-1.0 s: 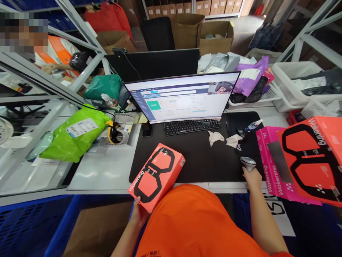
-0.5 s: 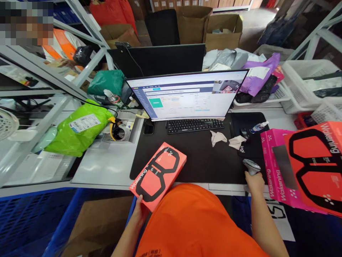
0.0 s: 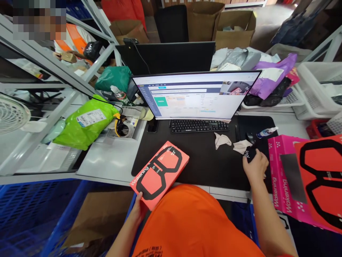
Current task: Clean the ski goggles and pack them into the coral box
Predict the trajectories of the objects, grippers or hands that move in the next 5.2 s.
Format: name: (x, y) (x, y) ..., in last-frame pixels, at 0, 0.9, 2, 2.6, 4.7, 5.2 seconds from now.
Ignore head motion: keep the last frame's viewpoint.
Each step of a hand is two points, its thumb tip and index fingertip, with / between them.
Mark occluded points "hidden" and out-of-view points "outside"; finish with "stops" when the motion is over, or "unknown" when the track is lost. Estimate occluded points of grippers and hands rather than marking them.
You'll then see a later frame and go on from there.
coral goggles box: (160, 174) (159, 176) (159, 175) (160, 175) hidden (176, 203)
grey barcode scanner: (251, 157) hidden (254, 175) stops
right hand: (245, 156)/(258, 149) (249, 142)/(250, 134) (251, 143)/(251, 135) (251, 143)/(250, 135) (194, 187)/(193, 174) (213, 239)/(223, 211)

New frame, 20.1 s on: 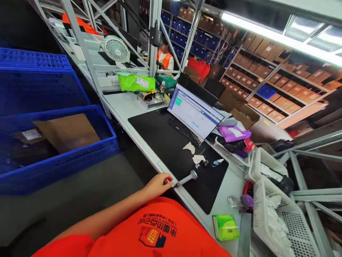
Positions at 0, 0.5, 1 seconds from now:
left hand: (175, 184)/(174, 183) (142, 182)/(144, 180) (103, 187)/(106, 186)

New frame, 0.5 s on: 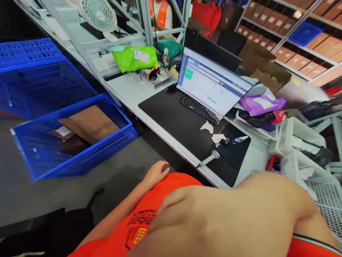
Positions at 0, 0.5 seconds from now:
left hand: (169, 168)/(170, 166) (135, 173)/(137, 172)

